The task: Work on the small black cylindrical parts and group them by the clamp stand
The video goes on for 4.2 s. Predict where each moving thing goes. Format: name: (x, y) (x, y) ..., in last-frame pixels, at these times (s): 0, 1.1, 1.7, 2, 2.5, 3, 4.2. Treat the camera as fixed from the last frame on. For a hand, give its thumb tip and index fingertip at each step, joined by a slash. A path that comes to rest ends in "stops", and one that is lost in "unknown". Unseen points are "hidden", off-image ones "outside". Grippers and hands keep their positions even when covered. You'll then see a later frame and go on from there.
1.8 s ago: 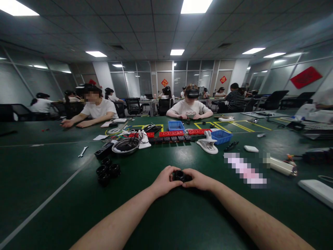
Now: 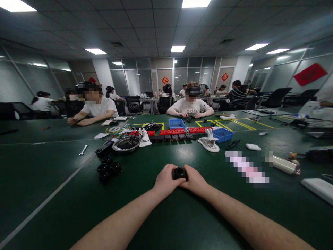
right hand: (179, 184)/(182, 174) (179, 183)/(184, 175) (185, 185)/(177, 175) (183, 185)/(180, 176) (182, 187)/(175, 171) (183, 186)/(178, 175) (182, 182)/(178, 174)

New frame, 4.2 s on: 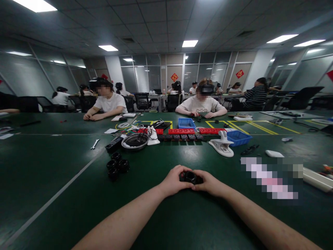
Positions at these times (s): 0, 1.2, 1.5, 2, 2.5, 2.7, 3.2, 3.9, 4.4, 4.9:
left hand: (194, 187)/(192, 172) (194, 186)/(191, 172) (193, 182)/(187, 171) (194, 190)/(194, 175) (196, 193)/(192, 178) (195, 188)/(189, 174) (195, 192)/(194, 176) (195, 187)/(190, 175) stops
right hand: (193, 188)/(189, 179) (191, 187)/(189, 177) (188, 184)/(192, 178) (194, 192)/(186, 179) (191, 193)/(191, 182) (188, 187)/(194, 183) (194, 193)/(188, 182) (188, 191)/(190, 179) (194, 192)/(189, 183) (189, 189)/(193, 181)

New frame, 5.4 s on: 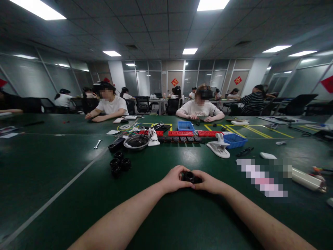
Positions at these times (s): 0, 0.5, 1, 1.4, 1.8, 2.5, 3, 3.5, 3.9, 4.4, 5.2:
black cylindrical threaded part: (189, 176) (188, 175) (189, 175) (189, 175) (188, 174) (188, 175) (187, 174) (187, 174) (186, 174) (188, 175) (182, 173)
black ring collar: (190, 178) (189, 178) (190, 178) (190, 178) (189, 177) (189, 178) (188, 177) (187, 177) (186, 177) (189, 177) (197, 171)
left hand: (193, 186)/(190, 173) (193, 184)/(188, 173) (192, 184)/(190, 173) (194, 186)/(190, 173) (193, 184)/(188, 173) (193, 185)/(190, 173) (194, 183)/(188, 172) (191, 185)/(187, 173) (194, 184)/(189, 170) (190, 185)/(187, 176) (188, 179)/(183, 170)
right hand: (192, 187)/(187, 180) (188, 185)/(192, 179) (190, 187)/(187, 178) (192, 187)/(187, 180) (186, 187)/(190, 178) (192, 186)/(189, 180) (190, 192)/(191, 176) (187, 182)/(186, 165) (192, 172)/(189, 163) (190, 183)/(187, 170) (195, 176)/(196, 164)

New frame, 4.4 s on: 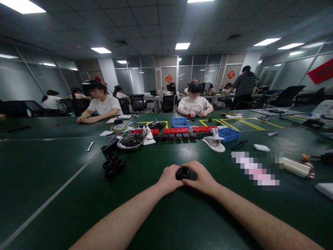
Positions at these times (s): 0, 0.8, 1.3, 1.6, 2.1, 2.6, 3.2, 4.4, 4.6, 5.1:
black cylindrical threaded part: (184, 172) (178, 170) (177, 172) (183, 178) (229, 205) (221, 156) (217, 153) stops
black ring collar: (185, 174) (193, 168) (191, 169) (192, 169) (192, 169) (192, 169) (192, 169) (206, 180) (216, 173) (226, 141)
left hand: (186, 182)/(183, 173) (184, 176)/(179, 168) (182, 182)/(175, 172) (177, 196)/(177, 184) (178, 176)/(177, 179) (179, 177)/(176, 181) stops
right hand: (185, 181)/(182, 168) (191, 172)/(191, 160) (188, 173)/(189, 174) (178, 183)/(185, 176) (222, 211)/(222, 197) (215, 158)/(221, 157) (211, 154)/(222, 150) (209, 188)/(201, 176) (218, 180)/(213, 171) (220, 140)/(229, 134)

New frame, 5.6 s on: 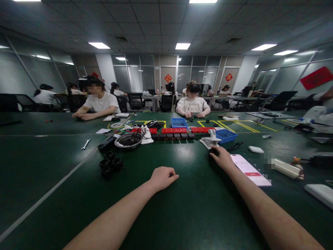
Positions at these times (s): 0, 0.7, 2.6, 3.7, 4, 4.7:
black cylindrical part with collar: (109, 156) (109, 156) hidden (180, 174) (179, 173) (179, 171)
right hand: (211, 152)/(211, 146) (186, 162)/(190, 172) (189, 164)/(190, 168) (184, 186)/(178, 173) (182, 185)/(180, 176) (180, 183)/(177, 167)

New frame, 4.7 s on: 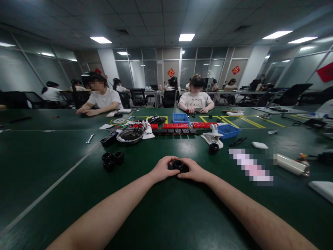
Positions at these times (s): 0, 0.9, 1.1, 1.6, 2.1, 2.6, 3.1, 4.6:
right hand: (179, 177)/(176, 162) (177, 173)/(182, 167) (177, 170)/(181, 164) (183, 177)/(178, 169) (180, 177)/(182, 169) (177, 176)/(177, 165) (182, 175)/(178, 168) (181, 178)/(178, 169)

